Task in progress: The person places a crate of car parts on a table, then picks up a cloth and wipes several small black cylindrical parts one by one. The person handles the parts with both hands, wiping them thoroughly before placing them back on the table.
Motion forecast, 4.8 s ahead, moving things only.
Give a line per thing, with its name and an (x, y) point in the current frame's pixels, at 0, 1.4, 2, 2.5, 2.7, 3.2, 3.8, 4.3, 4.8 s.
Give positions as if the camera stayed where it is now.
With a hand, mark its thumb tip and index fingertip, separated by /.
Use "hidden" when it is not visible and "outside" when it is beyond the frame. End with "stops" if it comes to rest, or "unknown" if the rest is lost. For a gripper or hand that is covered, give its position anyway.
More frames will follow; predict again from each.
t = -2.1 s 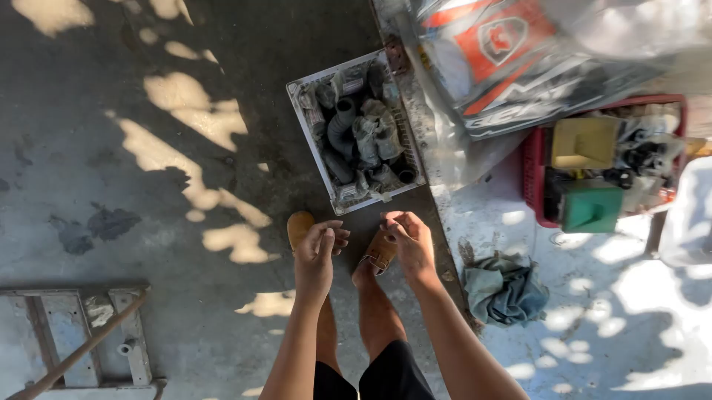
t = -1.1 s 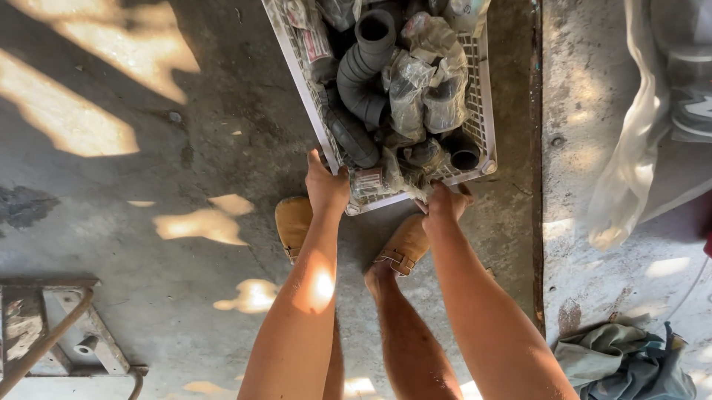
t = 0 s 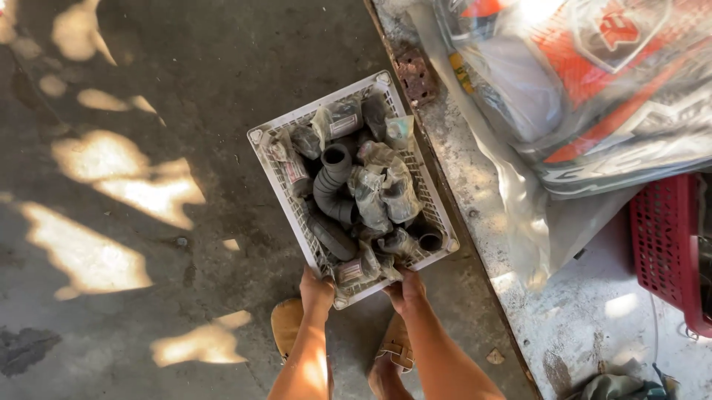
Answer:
white plastic crate: (353, 187) (468, 198) outside outside outside outside outside outside (704, 383)
pile of black rubber hoses and bagged parts: (356, 191) (519, 230) outside outside outside outside outside outside outside
left hand: (325, 280)/(320, 263) (380, 310)/(376, 295) (547, 362)/(550, 331) (567, 357)/(557, 326) (594, 367)/(585, 325) (615, 364)/(607, 342) (648, 370)/(640, 350) (623, 362)/(612, 351) (615, 364)/(600, 347)
right hand: (398, 264)/(391, 259) (529, 366)/(525, 338) outside outside outside outside outside outside outside

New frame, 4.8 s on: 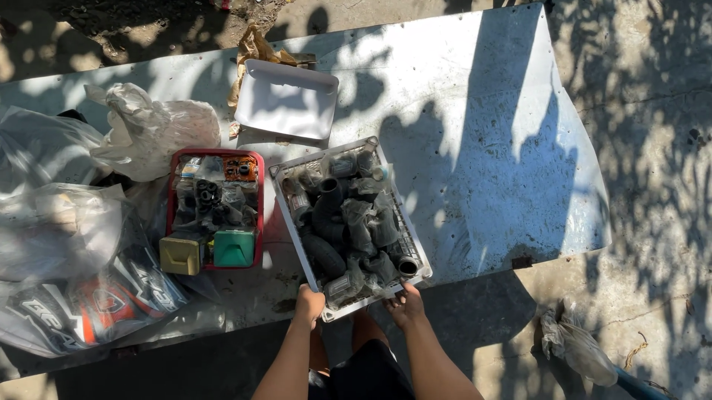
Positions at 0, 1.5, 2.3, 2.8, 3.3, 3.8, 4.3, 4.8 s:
white plastic crate: (350, 228) (329, 235) (368, 210) (399, 208) (376, 212) (357, 210) (348, 215) (356, 220)
pile of black rubber hoses and bagged parts: (350, 228) (318, 251) (324, 222) (302, 222) stops
left hand: (315, 299)/(315, 291) (403, 252)/(395, 255) (391, 254)/(385, 240) (400, 225)/(405, 240) (356, 236)/(371, 247) (335, 237)/(327, 240) (351, 260)/(303, 253) (332, 259)/(306, 250)
right hand: (405, 280)/(396, 282) (415, 266)/(411, 262) (424, 262)/(413, 271) (432, 267)/(440, 284) (430, 285)/(412, 283) (393, 275)/(382, 270) (356, 278)/(356, 280) (385, 276)/(381, 290)

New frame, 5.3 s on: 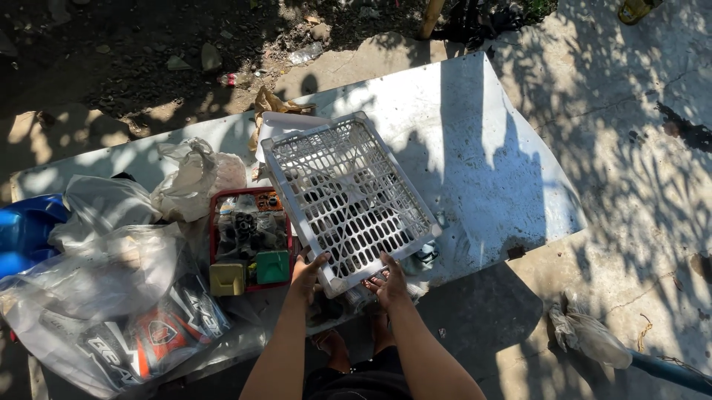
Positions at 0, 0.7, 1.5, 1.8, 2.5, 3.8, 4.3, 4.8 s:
white plastic crate: (350, 202) (355, 190) (387, 180) (418, 166) (478, 166) (506, 186) stops
left hand: (329, 250)/(306, 247) (323, 233)/(331, 253) (415, 217)/(420, 236) (389, 237)/(355, 224) (494, 217)/(473, 214) (425, 268)/(424, 268) (371, 300)/(372, 301) (391, 301)/(377, 299)
right hand: (383, 250)/(393, 255) (403, 249)/(388, 264) (401, 282)/(406, 282) (438, 243)/(440, 254) (492, 232)/(503, 232) (433, 272)/(430, 270) (388, 313)/(391, 306) (395, 306)/(395, 299)

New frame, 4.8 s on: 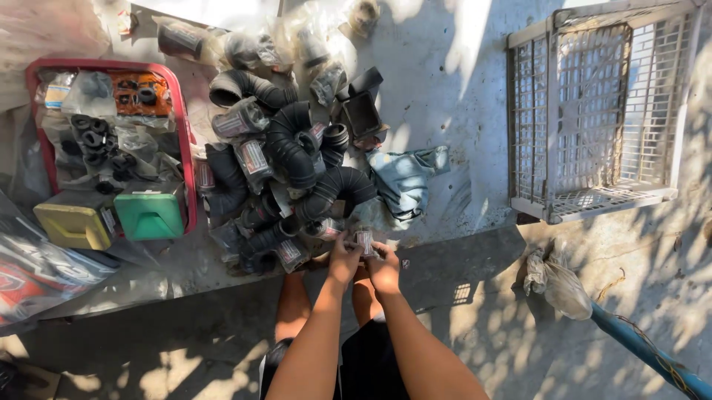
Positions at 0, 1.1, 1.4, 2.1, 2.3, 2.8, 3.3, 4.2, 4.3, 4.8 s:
blue-grey cloth: (403, 180) (401, 160) (402, 164) (337, 274) (345, 249) (321, 300) (388, 313) (323, 339) (302, 325) (338, 236)
black cylindrical part in clear bag: (363, 230) (366, 178) (356, 178) (268, 263) (245, 280) (277, 293) outside (202, 356) (202, 294) (207, 335)
left hand: (364, 245)/(349, 233) (370, 182)/(367, 184) (350, 161)/(352, 157) (293, 223)/(276, 179) (266, 228)/(259, 177) (299, 239)/(310, 194) (327, 311)/(341, 255) (199, 243)/(237, 229) (214, 224)/(241, 205) (207, 226)/(260, 208)
right hand: (368, 255)/(371, 243) (401, 175)/(393, 177) (418, 190)/(420, 193) (374, 221)/(366, 206) (413, 205)/(399, 183) (340, 234)/(334, 243) (426, 209)/(397, 246) (447, 208)/(370, 220) (410, 225)/(322, 169) (305, 236)/(317, 186)

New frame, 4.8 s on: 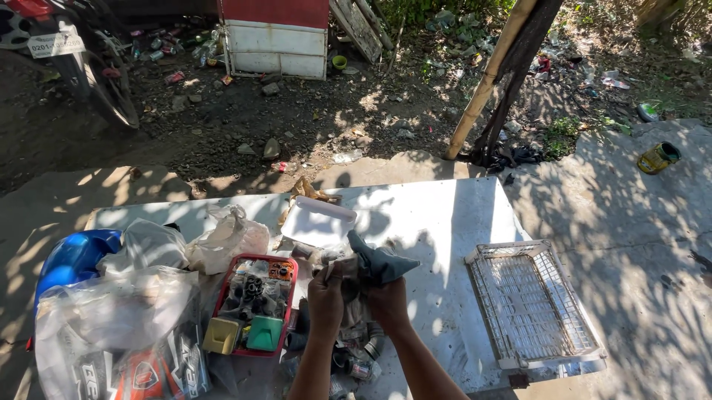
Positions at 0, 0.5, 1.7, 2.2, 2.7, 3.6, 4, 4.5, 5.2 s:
blue-grey cloth: (376, 269) (361, 307) (359, 294) (379, 279) (386, 273) (386, 265) (395, 280) (399, 288) (415, 283)
black cylindrical part in clear bag: (344, 277) (333, 276) (333, 265) (351, 264) (359, 257) (358, 254) (367, 258) (360, 264) (369, 260)
left hand: (337, 265)/(349, 269) (337, 272)/(345, 276) (337, 279)/(348, 268) (344, 268)/(357, 267) (357, 272)/(371, 267) (356, 260)/(370, 250) (356, 259)/(369, 245) (339, 258)/(353, 249) (366, 268)/(354, 257)
right hand: (363, 285)/(367, 266) (359, 281)/(359, 278) (356, 286)/(364, 265) (381, 274)/(383, 261) (378, 278)/(380, 273) (376, 276)/(379, 272) (390, 276)/(395, 270) stops

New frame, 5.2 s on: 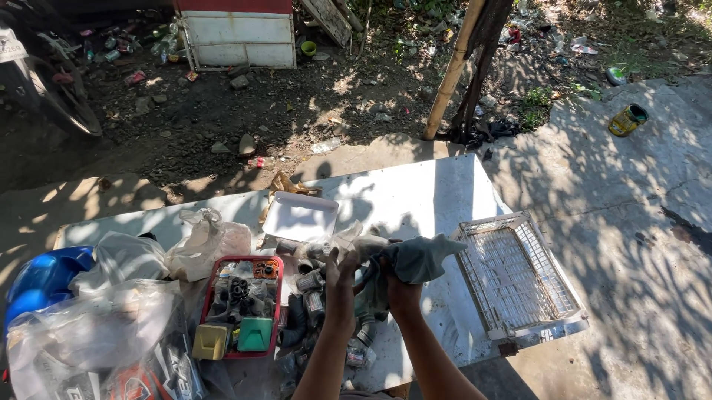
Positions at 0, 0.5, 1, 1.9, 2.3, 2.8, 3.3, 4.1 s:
blue-grey cloth: (403, 267) (386, 265) (386, 255) (380, 284) (353, 260) (326, 246) (368, 251) (374, 252)
black cylindrical part in clear bag: (355, 249) (339, 263) (349, 262) (341, 256) (335, 261) (333, 259) (331, 257) (328, 255)
left hand: (352, 257)/(340, 247) (318, 258)/(334, 280) (340, 274)/(355, 284) (330, 262)/(347, 265) (334, 264)/(352, 266) (324, 269)/(336, 264) (330, 280)/(303, 260) (336, 252)/(327, 258)
right hand: (375, 267)/(383, 258) (375, 266)/(384, 256) (368, 269)/(376, 253) (362, 277)/(368, 275) (348, 270)/(354, 248) (333, 271)/(322, 256) (372, 245)/(366, 233) (373, 254)/(370, 260)

